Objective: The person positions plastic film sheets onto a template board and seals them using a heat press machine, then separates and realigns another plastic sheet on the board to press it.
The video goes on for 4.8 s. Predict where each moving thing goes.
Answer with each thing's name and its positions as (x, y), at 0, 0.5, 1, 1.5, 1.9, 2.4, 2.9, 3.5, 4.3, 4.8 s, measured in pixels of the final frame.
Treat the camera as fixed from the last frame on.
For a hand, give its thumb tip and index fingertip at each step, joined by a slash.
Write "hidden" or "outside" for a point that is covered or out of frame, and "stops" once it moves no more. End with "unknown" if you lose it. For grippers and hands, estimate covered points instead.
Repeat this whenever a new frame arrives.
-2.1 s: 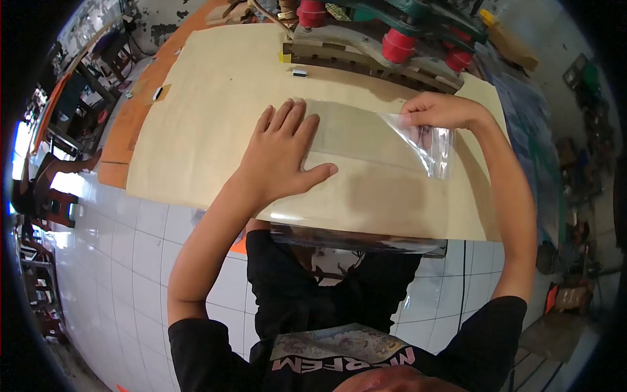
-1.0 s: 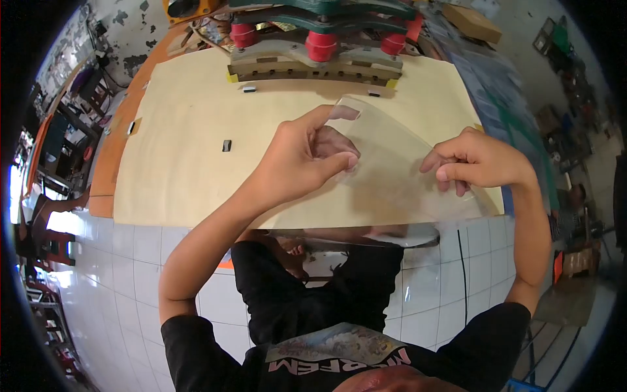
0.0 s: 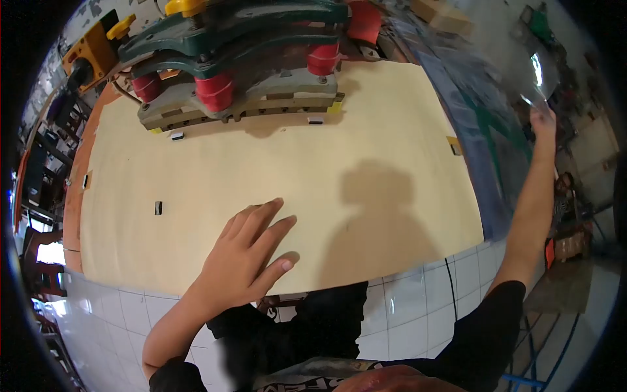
clear plastic sheet with folded strip: (519, 103) (472, 94) (471, 98) hidden hidden hidden hidden hidden hidden hidden
clear rectangular plastic sheet: hidden hidden hidden hidden hidden hidden (502, 161) (454, 172) (237, 249) (232, 232)
left hand: (291, 261)/(288, 219) (291, 254)/(286, 222) (292, 253)/(286, 221) (285, 261)/(281, 228) (280, 269)/(276, 236) (280, 273)/(276, 241) unknown
right hand: (545, 98)/(540, 87) (487, 93)/(483, 90) (493, 94)/(490, 94) (498, 167)/(511, 161) (504, 187)/(513, 183) (505, 193)/(510, 187) (515, 189)/(515, 187) (479, 196)/(475, 189) (237, 322)/(228, 315) (269, 324)/(220, 291)

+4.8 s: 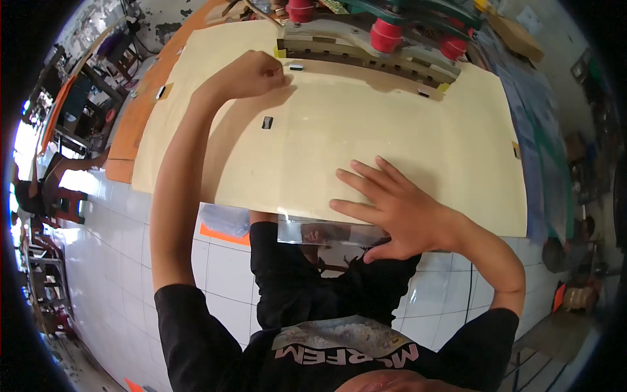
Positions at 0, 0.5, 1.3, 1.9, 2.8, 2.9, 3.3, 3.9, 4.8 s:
clear rectangular plastic sheet: (358, 157) (346, 147) (362, 209) (363, 212) (358, 203) (357, 201) (349, 212) (347, 216) (361, 164)
left hand: (283, 79)/(267, 83) (290, 81)/(271, 89) (335, 152)/(335, 131) (389, 135)/(384, 128) (130, 222)/(120, 206) (183, 232)/(184, 232) (267, 230)/(299, 229) (291, 230)/(307, 228) (290, 142)/(276, 110)
right hand: (369, 252)/(338, 207) (350, 240)/(318, 197) (378, 283)/(364, 269) (372, 296)/(359, 278) (374, 284)/(361, 273) (378, 279)/(369, 261) (370, 292)/(358, 282) (445, 251)/(444, 248) (453, 185)/(448, 177)

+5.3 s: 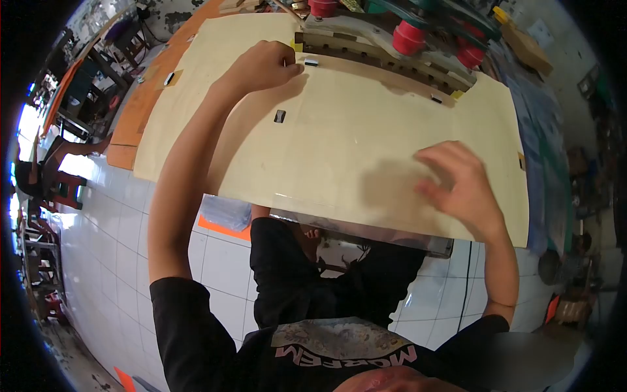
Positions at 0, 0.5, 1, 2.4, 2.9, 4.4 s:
clear rectangular plastic sheet: (370, 152) (361, 142) (359, 140) (350, 136) (353, 144) (349, 138)
left hand: (301, 66)/(283, 69) (301, 67)/(277, 76) (302, 69)/(280, 78) (302, 79)/(277, 78) stops
right hand: (423, 177)/(429, 149) (361, 269)/(333, 207) (352, 236)/(333, 214) (394, 245)/(362, 211) (399, 215)/(384, 170) (399, 203)/(389, 162)

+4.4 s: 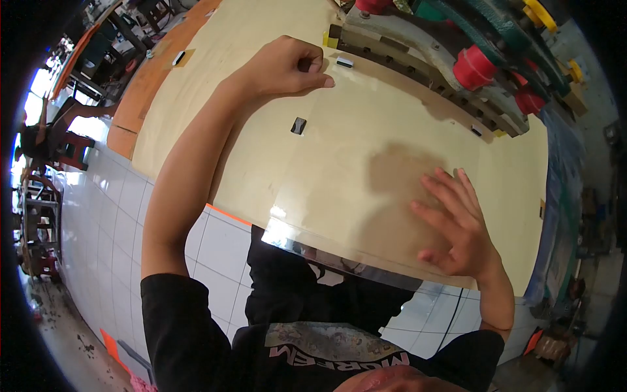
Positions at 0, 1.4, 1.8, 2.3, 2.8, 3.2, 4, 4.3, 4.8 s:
clear rectangular plastic sheet: (377, 171) (376, 172) (380, 174) (395, 179) (398, 179) (397, 180) (383, 171) stops
right hand: (416, 256)/(416, 208) (429, 209)/(439, 164) (431, 219)/(440, 168) (407, 313)/(381, 281) (416, 285)/(386, 275) (411, 298)/(390, 274) (403, 298)/(383, 286) (405, 304)/(385, 284) (455, 201)/(458, 188)

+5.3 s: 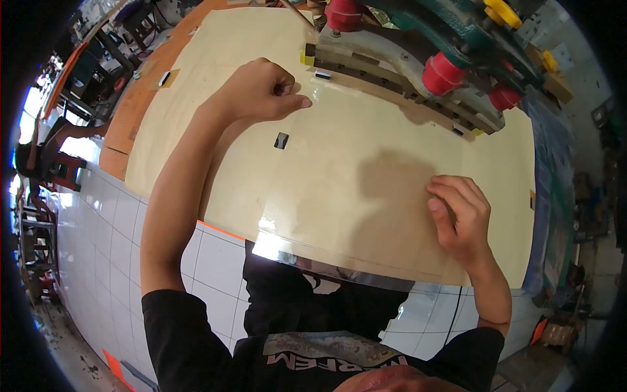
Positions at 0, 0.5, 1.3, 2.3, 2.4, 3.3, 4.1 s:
right hand: (434, 198)/(438, 191) (434, 200)/(437, 192) (499, 178)/(499, 173) (542, 242)/(552, 245) (541, 243)/(552, 245) (538, 240)/(550, 239) (577, 233)/(574, 232)

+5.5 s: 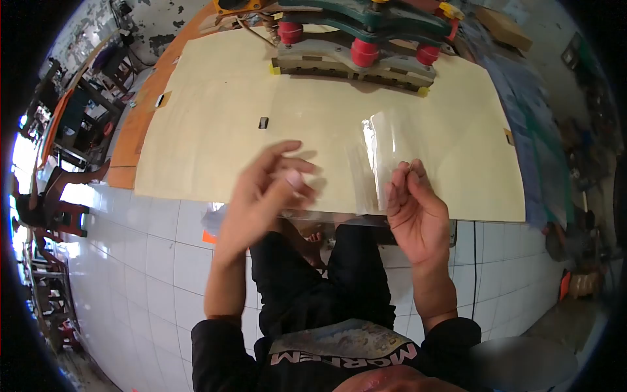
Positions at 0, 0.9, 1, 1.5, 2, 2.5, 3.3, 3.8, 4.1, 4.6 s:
long clear plastic strip: (382, 157) (356, 179) (353, 189) (332, 181) (334, 117) (340, 103) (348, 103) (323, 107) stops
left hand: (294, 170)/(298, 146) (256, 228)/(251, 197) (223, 233)/(217, 208) (128, 186)/(125, 168) (141, 100)/(139, 95) (157, 102)/(155, 99) (155, 98)/(155, 101) (159, 109)/(157, 113) (161, 107)/(157, 114) (158, 105)/(149, 111)
right hand: (417, 180)/(419, 163) (492, 149)/(489, 137) (514, 157)/(512, 148) (557, 189)/(556, 183) (526, 132)/(524, 131) (501, 131)/(502, 124) (505, 126)/(499, 114) (512, 135)/(516, 132) (509, 131)/(513, 129) (504, 126)/(512, 126)

